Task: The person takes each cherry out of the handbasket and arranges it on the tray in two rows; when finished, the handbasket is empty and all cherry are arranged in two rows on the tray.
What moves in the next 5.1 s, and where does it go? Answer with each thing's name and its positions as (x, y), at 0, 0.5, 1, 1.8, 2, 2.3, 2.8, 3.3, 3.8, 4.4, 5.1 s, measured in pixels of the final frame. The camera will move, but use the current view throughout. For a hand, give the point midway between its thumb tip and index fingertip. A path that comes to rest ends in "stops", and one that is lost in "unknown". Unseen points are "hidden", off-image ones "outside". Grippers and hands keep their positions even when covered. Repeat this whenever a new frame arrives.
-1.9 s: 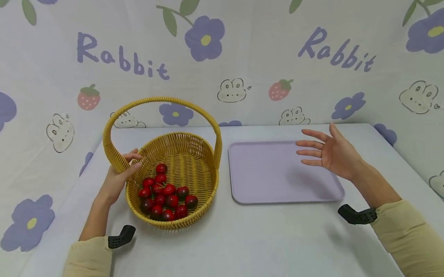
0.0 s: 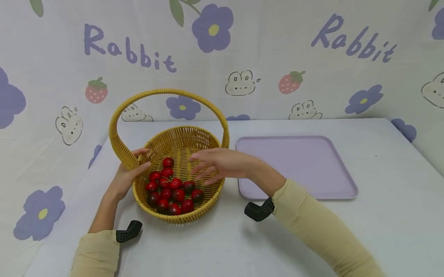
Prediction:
dark red cherry: (189, 187) (189, 187) (189, 187) (189, 188) (187, 180) (189, 174) (220, 174) (250, 139) (249, 150) stops
right hand: (198, 157) (192, 161) (193, 175) (192, 183) (191, 178) (193, 171) (224, 171) (252, 138) (249, 147) stops

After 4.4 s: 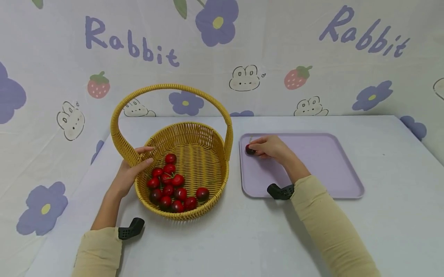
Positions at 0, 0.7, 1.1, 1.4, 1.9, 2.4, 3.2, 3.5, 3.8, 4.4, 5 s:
dark red cherry: (203, 194) (203, 194) (203, 194) (203, 194) (203, 194) (203, 194) (203, 194) (203, 194) (202, 196) (201, 199) (188, 175)
right hand: (252, 146) (253, 143) (258, 141) (263, 130) (257, 132) (221, 156) (194, 180) (198, 185) (200, 189) (200, 193) (193, 172)

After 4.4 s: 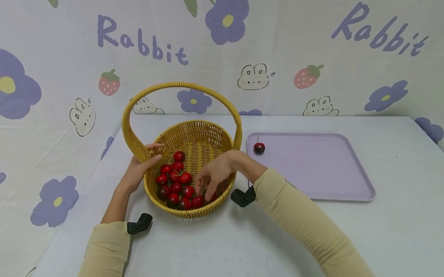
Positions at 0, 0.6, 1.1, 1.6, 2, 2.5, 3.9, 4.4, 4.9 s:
dark red cherry: (208, 198) (197, 173) (235, 167) (276, 137) (275, 129) (274, 142) (271, 148) stops
right hand: (207, 191) (200, 170) (234, 163) (274, 136) (274, 127) (273, 139) stops

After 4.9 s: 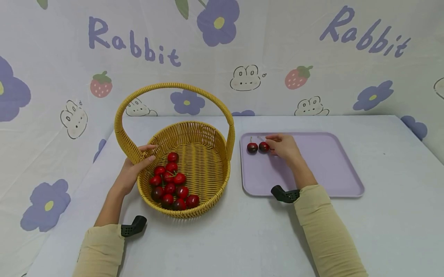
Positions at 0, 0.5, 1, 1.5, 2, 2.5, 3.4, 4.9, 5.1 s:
dark red cherry: (193, 201) (193, 201) (193, 201) (193, 201) (193, 201) (193, 201) (193, 201) (186, 179) (188, 172)
right hand: (267, 140) (266, 140) (273, 132) (288, 105) (256, 122) (206, 162) (197, 187) (189, 177) (191, 169)

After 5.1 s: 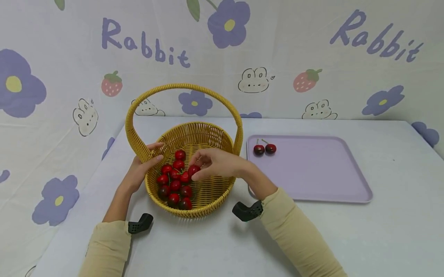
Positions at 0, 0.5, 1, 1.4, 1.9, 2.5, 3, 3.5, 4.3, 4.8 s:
dark red cherry: (194, 172) (206, 162) (242, 145) (270, 126) (283, 130) (284, 145) (282, 149) stops
right hand: (198, 169) (208, 158) (242, 142) (269, 126) (281, 129) (282, 142) (281, 145) (280, 145) (284, 143) (295, 124)

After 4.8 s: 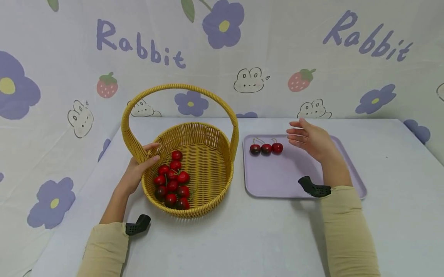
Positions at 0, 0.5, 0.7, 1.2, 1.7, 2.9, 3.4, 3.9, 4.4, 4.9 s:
dark red cherry: (182, 203) (182, 203) (182, 203) (182, 203) (182, 203) (182, 203) (181, 204) (183, 186) (189, 180) (194, 164)
right hand: (290, 123) (287, 112) (284, 113) (249, 140) (217, 161) (186, 192) (182, 197) (183, 190) (192, 179) (195, 161)

